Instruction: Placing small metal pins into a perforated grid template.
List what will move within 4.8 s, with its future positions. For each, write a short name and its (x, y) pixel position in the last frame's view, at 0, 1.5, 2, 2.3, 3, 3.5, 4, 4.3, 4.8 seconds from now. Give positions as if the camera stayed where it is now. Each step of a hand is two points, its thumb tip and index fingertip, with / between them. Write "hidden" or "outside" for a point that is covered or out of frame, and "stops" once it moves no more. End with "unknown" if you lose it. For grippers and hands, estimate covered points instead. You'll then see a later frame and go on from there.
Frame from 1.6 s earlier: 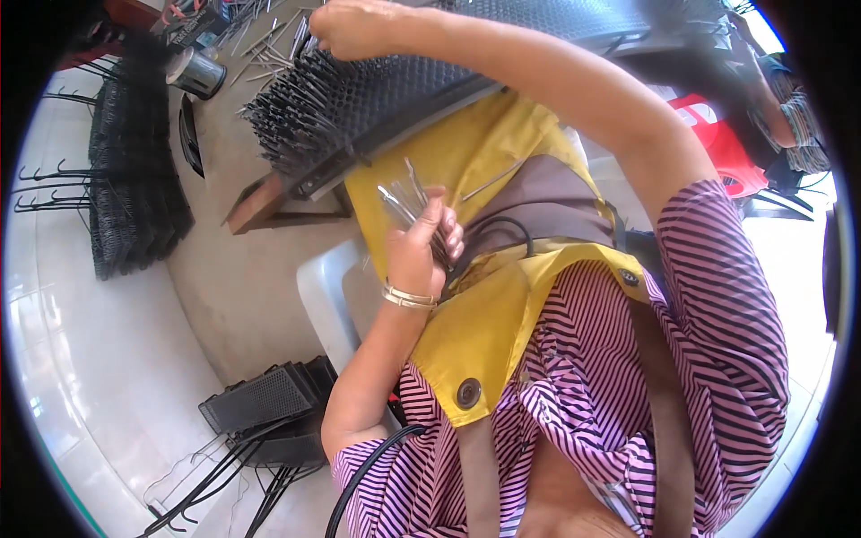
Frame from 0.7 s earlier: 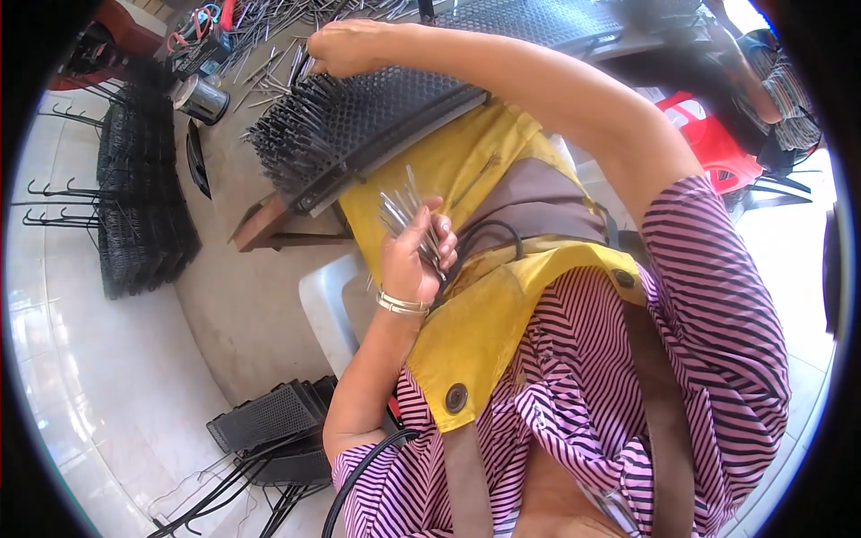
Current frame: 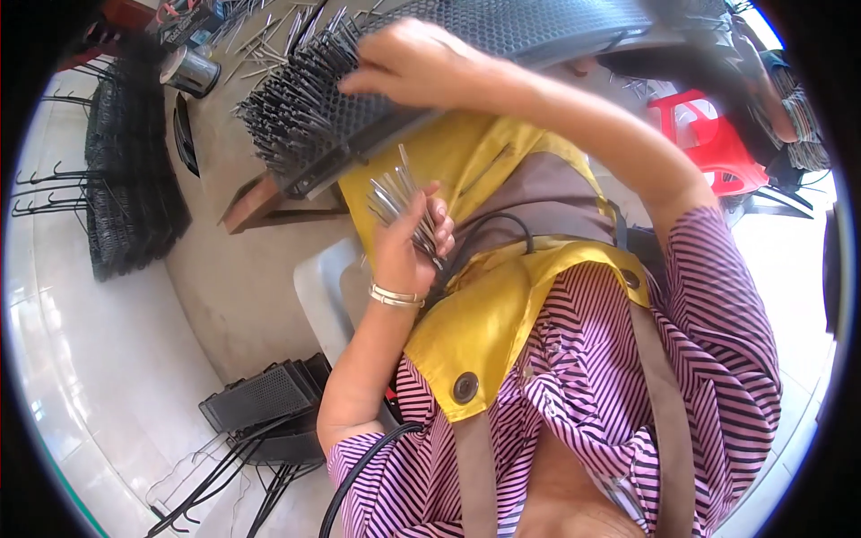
bundle of metal pins: (406, 206) (407, 230) (416, 229) stops
small bunch of metal pins: hidden (382, 57) (350, 36) (339, 40) hidden hidden hidden hidden hidden
left hand: (414, 195)/(433, 187) (419, 208)/(434, 196) (426, 209)/(442, 197) stops
right hand: (352, 92)/(377, 74) (395, 22)/(398, 26) (353, 29)/(355, 27) (348, 36)/(344, 28) (325, 57)/(330, 50) (329, 56)/(329, 48) (320, 51)/(324, 40) (324, 57)/(327, 46) (324, 46)/(325, 38)

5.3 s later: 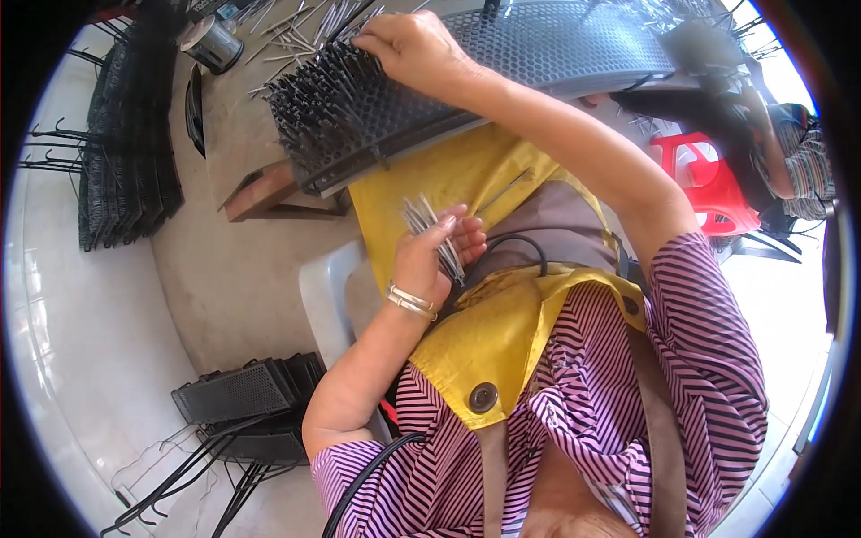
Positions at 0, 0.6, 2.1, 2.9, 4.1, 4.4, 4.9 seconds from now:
bundle of metal pins: (432, 237) (441, 233) (429, 240) (428, 240) (447, 225) (458, 182) (418, 179)
small bunch of metal pins: hidden hidden (400, 49) (365, 46) hidden hidden hidden
left hand: (448, 220)/(462, 209) (459, 217)/(477, 203) (438, 212)/(458, 203) (439, 215)/(456, 203) (471, 233)/(488, 217) (456, 218)/(474, 211) (429, 204)/(446, 204)
right hand: (357, 47)/(367, 43) (388, 68)/(381, 59) (432, 11)/(429, 10) (366, 46)/(367, 38) (439, 220)/(444, 221) (450, 171)/(458, 177) (451, 150)/(451, 154)

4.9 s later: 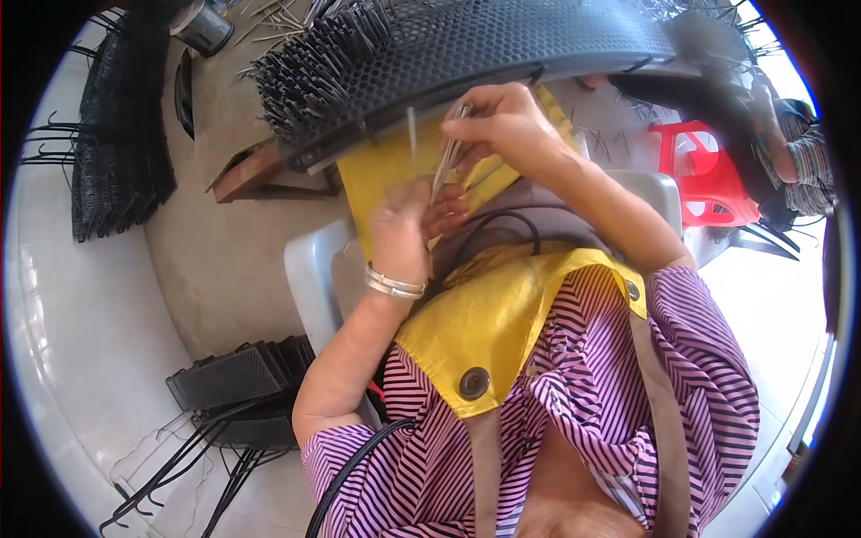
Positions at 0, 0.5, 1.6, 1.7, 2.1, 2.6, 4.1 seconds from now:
small bunch of metal pins: (449, 153) (424, 42) (449, 149) (448, 149) (457, 200) (399, 57) hidden
right hand: (449, 124)/(449, 128) (451, 0)/(456, 9) (440, 140)/(441, 132) (443, 142)/(442, 131) (464, 155)/(456, 138) (426, 19)/(417, 9) (430, 118)/(432, 121)

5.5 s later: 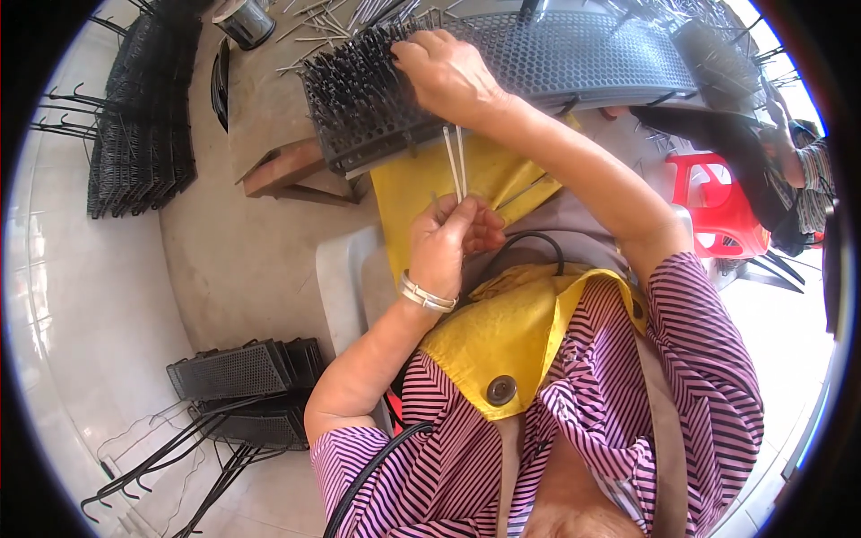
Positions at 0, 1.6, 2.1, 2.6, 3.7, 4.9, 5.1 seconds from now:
bundle of metal pins: (456, 168) (464, 169) (466, 171) (466, 171) (465, 173) (498, 83) (503, 68)
right hand: (406, 65)/(398, 50) (461, 110)/(461, 96) (462, 118)/(460, 102) (464, 119)/(462, 106) (460, 135)/(458, 121) (541, 31)/(540, 36) (541, 33)/(539, 34)

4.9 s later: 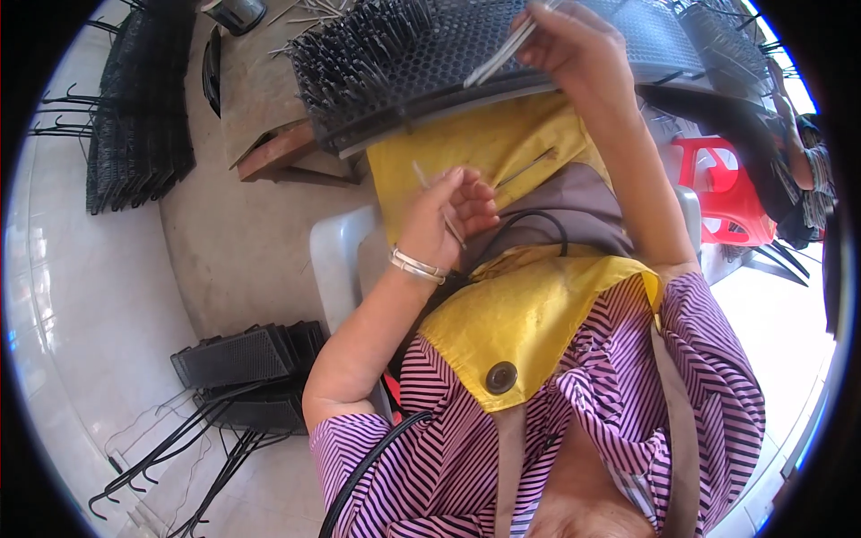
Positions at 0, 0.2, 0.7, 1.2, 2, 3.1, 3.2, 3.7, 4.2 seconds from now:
bundle of metal pins: (498, 56) (503, 42) (490, 52) (470, 117) (463, 131) (477, 135) stops
left hand: (454, 171)/(472, 176) (456, 173)/(474, 178) (457, 177)/(475, 181) (435, 160)/(466, 162) (459, 168)/(484, 179) (476, 177)/(497, 192) (479, 178)/(499, 193) (484, 182)/(501, 194) unknown
right hand: (542, 3)/(541, 8) (542, 6)/(540, 7) (527, 3)/(525, 4) (475, 57)/(470, 54) (467, 86)/(460, 79) (474, 86)/(466, 76) (475, 86)/(467, 77) (473, 94)/(466, 86) (475, 92)/(471, 88)

